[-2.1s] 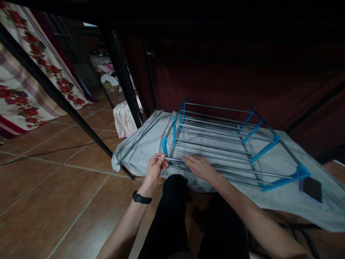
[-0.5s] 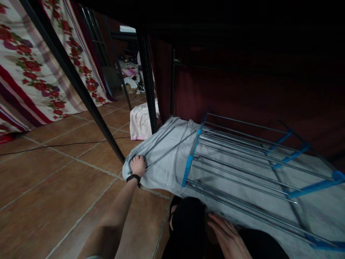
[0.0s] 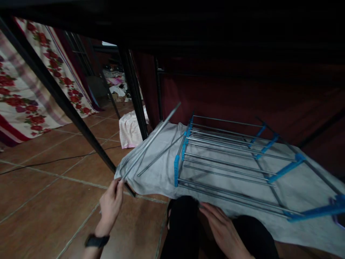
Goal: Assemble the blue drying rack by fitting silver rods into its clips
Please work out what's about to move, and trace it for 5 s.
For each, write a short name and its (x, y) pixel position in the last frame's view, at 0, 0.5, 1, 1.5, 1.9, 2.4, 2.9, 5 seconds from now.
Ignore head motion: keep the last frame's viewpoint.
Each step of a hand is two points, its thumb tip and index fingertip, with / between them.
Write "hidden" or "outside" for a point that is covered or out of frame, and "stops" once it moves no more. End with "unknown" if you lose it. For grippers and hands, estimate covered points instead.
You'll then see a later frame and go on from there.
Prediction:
blue drying rack with silver rods: (237, 164) (237, 164) (237, 164) (237, 163) (237, 163) (236, 162) (236, 163) (227, 156)
silver rod: (151, 141) (259, 215) (279, 211) (261, 196) (259, 194) (256, 193) (257, 197) (233, 188)
left hand: (124, 184)/(125, 181) (192, 208)/(191, 206) (173, 182)/(174, 174) (177, 177)/(175, 168) (179, 175)/(179, 169) (178, 175)/(179, 172) (177, 174)/(178, 172) (327, 216)/(311, 209)
right hand: (215, 222)/(200, 211) (219, 212)/(210, 200) (240, 193)/(229, 182) (228, 186)/(218, 178) (227, 185)/(217, 177) (227, 186)/(216, 178) (225, 187)/(216, 179) (248, 216)/(242, 207)

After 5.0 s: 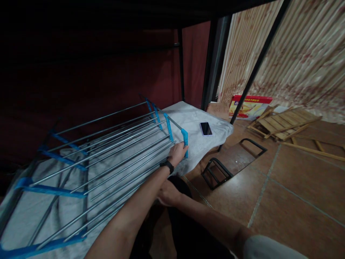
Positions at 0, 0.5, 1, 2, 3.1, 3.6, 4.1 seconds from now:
blue drying rack with silver rods: (108, 165) (110, 166) (108, 167) (108, 166) (113, 171) (111, 174) (102, 174)
left hand: (188, 148)/(185, 149) (186, 147)/(185, 148) (185, 147)/(185, 148) (186, 148)/(185, 146) outside outside outside
right hand: (156, 194)/(150, 192) (186, 151)/(185, 142) (186, 150)/(183, 145) (185, 150)/(183, 146) (184, 153)/(185, 147) (183, 154)/(185, 147) (190, 173)/(194, 160)

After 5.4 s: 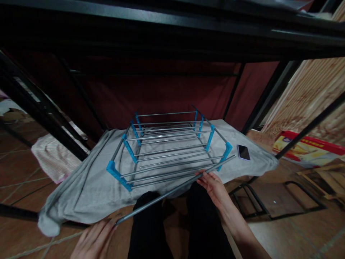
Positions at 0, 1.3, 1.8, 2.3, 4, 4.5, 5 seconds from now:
blue drying rack with silver rods: (168, 150) (168, 150) (168, 150) (168, 150) (169, 147) (170, 144) (169, 141)
silver rod: (178, 189) (159, 167) (162, 164) (163, 162) (178, 174) hidden hidden
left hand: (107, 238)/(116, 224) (131, 178)/(138, 169) (134, 174)/(142, 165) (136, 171)/(143, 164) unknown
right hand: (204, 174)/(201, 172) (197, 153)/(197, 155) (199, 153)/(198, 155) (198, 151)/(196, 152) (208, 128)/(207, 128) (202, 124)/(202, 122) unknown

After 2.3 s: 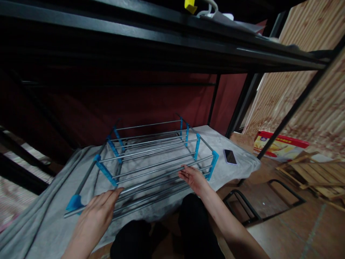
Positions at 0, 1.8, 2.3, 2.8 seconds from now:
blue drying rack with silver rods: (152, 164) (155, 163) (156, 158) (155, 155)
silver rod: (148, 182) (167, 192) hidden hidden
right hand: (185, 167)/(183, 168) (194, 137)/(194, 137) (189, 134)/(188, 132) unknown

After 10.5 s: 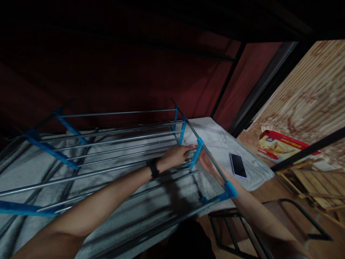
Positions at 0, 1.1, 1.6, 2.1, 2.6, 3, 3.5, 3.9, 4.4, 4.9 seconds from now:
blue drying rack with silver rods: (127, 162) (123, 167) (124, 176) (127, 180) (127, 176) (136, 177) (124, 187) (126, 186) (119, 192) (124, 190)
left hand: (189, 154)/(196, 149) (188, 152)/(194, 148) (189, 155)/(192, 155) (191, 157)/(191, 154) (189, 157)/(191, 153) (63, 157)/(75, 140) outside outside outside outside
right hand: (200, 146)/(195, 149) (195, 137)/(190, 139) (192, 140)/(188, 141) (193, 141)/(189, 142) (193, 141)/(189, 142) (194, 141)/(190, 142) (195, 138)/(195, 135) (107, 181)/(100, 165) (77, 186)/(81, 185) (83, 181)/(78, 178)

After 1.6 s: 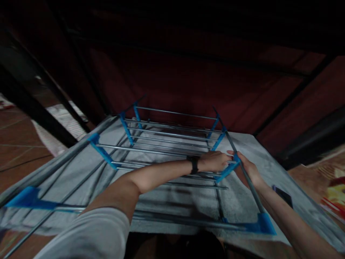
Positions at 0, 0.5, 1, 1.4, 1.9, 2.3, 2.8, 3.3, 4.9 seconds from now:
blue drying rack with silver rods: (167, 162) (167, 166) (167, 163) (172, 166) (169, 170) (169, 170) (165, 172) (168, 173) (171, 171)
left hand: (228, 165)/(231, 166) (230, 168)/(229, 165) (228, 167)/(229, 164) (151, 135)/(155, 126) (82, 140)/(94, 141) (91, 136)/(103, 143) (97, 132)/(104, 144) (101, 131)/(108, 141) (103, 131)/(108, 138)
right hand: (235, 152)/(228, 152) (234, 153)/(228, 153) (234, 153)/(228, 153) (234, 154)/(228, 154) (237, 151)/(235, 148) (164, 160)/(161, 148) (143, 157)/(143, 157) (146, 155)/(142, 152) (150, 156)/(142, 149)

